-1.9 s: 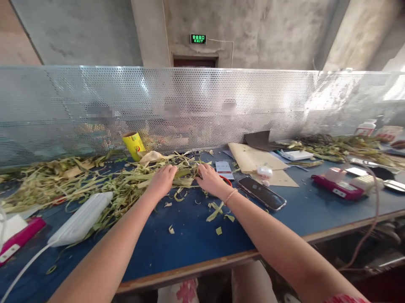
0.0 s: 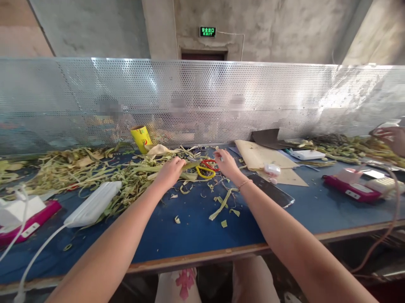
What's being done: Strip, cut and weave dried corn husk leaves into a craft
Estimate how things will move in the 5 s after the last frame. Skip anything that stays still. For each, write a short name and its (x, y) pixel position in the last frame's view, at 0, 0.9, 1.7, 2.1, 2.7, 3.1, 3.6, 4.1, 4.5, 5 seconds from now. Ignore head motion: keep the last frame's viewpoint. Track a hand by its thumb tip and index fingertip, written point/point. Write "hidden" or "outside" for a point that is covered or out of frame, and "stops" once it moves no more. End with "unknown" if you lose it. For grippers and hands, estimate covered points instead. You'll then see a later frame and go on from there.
broad pale green corn husk leaf: (189, 166) (191, 174) (188, 164) (189, 162) (194, 162) (195, 160) (198, 161) (196, 167) (190, 168) (192, 166)
left hand: (180, 169)/(185, 167) (182, 172)/(187, 173) (184, 169)/(188, 169) (187, 168)/(191, 169) (183, 167)/(186, 168) (181, 166)/(188, 165) (195, 176)/(196, 170) (190, 168)/(189, 160) (185, 163)/(185, 167) (186, 164)/(182, 168)
right hand: (217, 160)/(213, 156) (195, 180)/(193, 177) (200, 171)/(201, 170) (201, 169)/(200, 161) (210, 155)/(211, 163) (206, 161)/(206, 159) (209, 160)/(209, 158) (207, 159)/(209, 158) (205, 159)/(207, 160) (198, 163)/(200, 163)

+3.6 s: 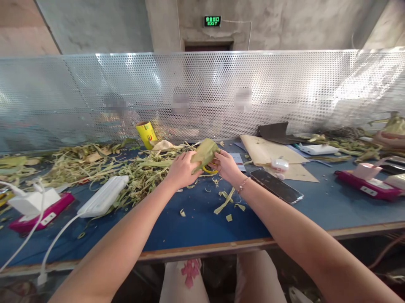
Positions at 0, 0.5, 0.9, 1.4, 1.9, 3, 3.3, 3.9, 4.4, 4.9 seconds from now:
broad pale green corn husk leaf: (202, 156) (200, 161) (195, 162) (196, 160) (189, 156) (191, 155) (190, 157) (188, 160) (190, 157) (194, 151)
left hand: (200, 170)/(200, 164) (194, 162)/(194, 155) (189, 158)/(189, 161) (191, 158)/(186, 162) (187, 152)/(184, 158) (203, 168)/(201, 161) (199, 170)/(200, 161) (193, 171)/(196, 163) (199, 167)/(198, 158) (201, 165)/(192, 150)
right hand: (213, 154)/(213, 152) (212, 153)/(214, 153) (209, 153)/(212, 154) (203, 157)/(205, 157) (186, 173)/(192, 166) (202, 158)/(205, 164) (202, 160)/(202, 165) (204, 166)/(197, 159) (209, 157)/(206, 163) (212, 155)/(209, 159)

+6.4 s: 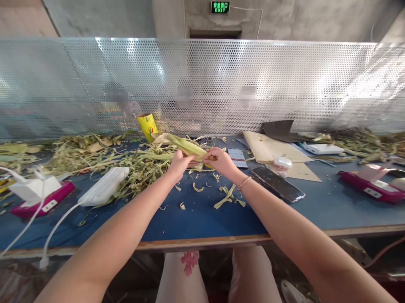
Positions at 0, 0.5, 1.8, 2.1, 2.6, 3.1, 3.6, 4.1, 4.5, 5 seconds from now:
broad pale green corn husk leaf: (189, 148) (205, 163) (218, 151) (224, 150) (224, 154) (223, 148) (217, 151) (202, 147) (202, 147) (198, 147)
left hand: (197, 155)/(192, 150) (202, 173)/(204, 159) (207, 162)/(209, 162) (216, 169)/(222, 167) (212, 166)/(216, 164) (212, 165)/(217, 164) (210, 162)/(208, 163) (195, 156)/(195, 158) (201, 159)/(199, 160) (195, 158)/(197, 159)
right hand: (204, 161)/(204, 160) (208, 158)/(208, 154) (212, 152)/(214, 152) (216, 152)/(220, 152) (224, 147)/(225, 153) (217, 149)/(218, 157) (221, 142)/(219, 155) (202, 154)/(207, 157) (207, 152)/(210, 155) (203, 162)/(205, 160)

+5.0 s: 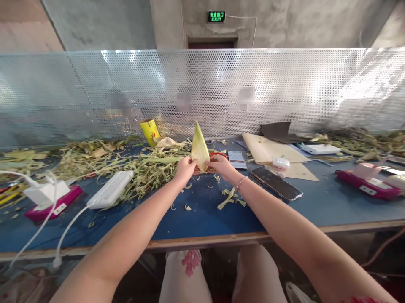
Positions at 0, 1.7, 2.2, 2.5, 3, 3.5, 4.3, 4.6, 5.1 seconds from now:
broad pale green corn husk leaf: (199, 150) (206, 141) (196, 149) (190, 179) (192, 171) (194, 160) (175, 151) (172, 150) (178, 151)
scissors with red and yellow handles: (215, 157) (215, 157) (215, 157) (215, 157) (215, 157) (209, 163) (207, 159) (206, 162) (208, 165)
left hand: (197, 161)/(198, 162) (201, 161)/(201, 160) (201, 159)/(203, 160) (198, 153)/(206, 167) (203, 157)/(198, 166) (194, 153)/(192, 157) (182, 148)/(171, 145) (178, 149)/(169, 143) (181, 151)/(177, 145)
right hand: (205, 164)/(206, 162) (209, 156)/(211, 157) (211, 156)/(208, 157) (208, 163)/(206, 166) (213, 156)/(210, 155) (219, 166)/(215, 160) (202, 166)/(206, 164) (199, 167)/(208, 168) (197, 171)/(207, 171)

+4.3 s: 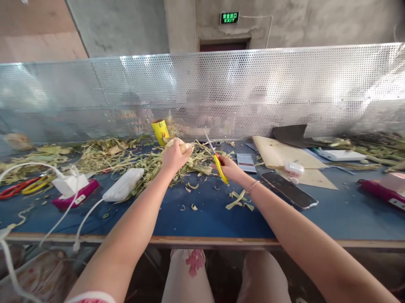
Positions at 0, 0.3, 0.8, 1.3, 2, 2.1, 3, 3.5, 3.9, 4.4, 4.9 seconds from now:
broad pale green corn husk leaf: (184, 151) (181, 149) (187, 150) (185, 154) (183, 159) (183, 160) (185, 157) (187, 159) (185, 162) (185, 164) (186, 166)
scissors with red and yellow handles: (216, 159) (213, 162) (214, 165) (213, 164) (213, 164) (214, 163) (214, 163) (216, 163) (217, 161) (223, 154) (228, 152)
left hand: (191, 148)/(180, 145) (187, 149)/(178, 143) (190, 151)/(186, 145) (184, 143)/(188, 149) (185, 145)/(190, 150) (185, 145)/(189, 151) (188, 146)/(191, 154) (193, 146)/(195, 154) (192, 146)/(194, 154) (193, 147)/(191, 151) (197, 152)/(197, 154)
right hand: (209, 167)/(214, 165) (206, 167)/(216, 169) (204, 172)/(214, 172) (206, 169)/(215, 171) (205, 168)/(216, 174) (205, 168)/(216, 174) (204, 169)/(214, 173) (206, 166)/(216, 173) (207, 164)/(216, 172) (213, 158)/(220, 164) (213, 157)/(220, 161)

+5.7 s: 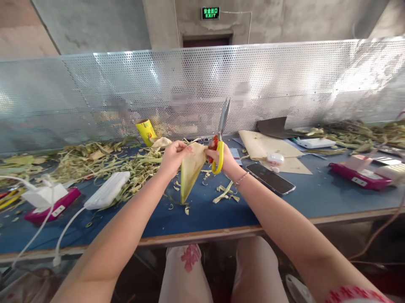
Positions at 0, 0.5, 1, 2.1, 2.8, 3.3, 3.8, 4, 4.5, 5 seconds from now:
broad pale green corn husk leaf: (190, 169) (199, 169) (199, 169) (192, 156) (183, 161) (177, 165) (179, 167) stops
scissors with red and yellow handles: (219, 140) (220, 138) (219, 140) (211, 147) (208, 152) (215, 161) stops
left hand: (194, 147)/(187, 150) (194, 151)/(190, 152) (193, 150)/(189, 154) (184, 149)/(187, 150) (186, 149)/(180, 155) (180, 153)/(176, 159) (184, 155)/(180, 160) stops
right hand: (204, 151)/(209, 148) (209, 150)/(211, 146) (209, 151)/(210, 147) (195, 158)/(203, 155) (199, 162)/(211, 162) (214, 170)/(223, 166) (213, 169)/(223, 167) (213, 170)/(223, 168) (212, 170)/(223, 169) (214, 169)/(228, 166)

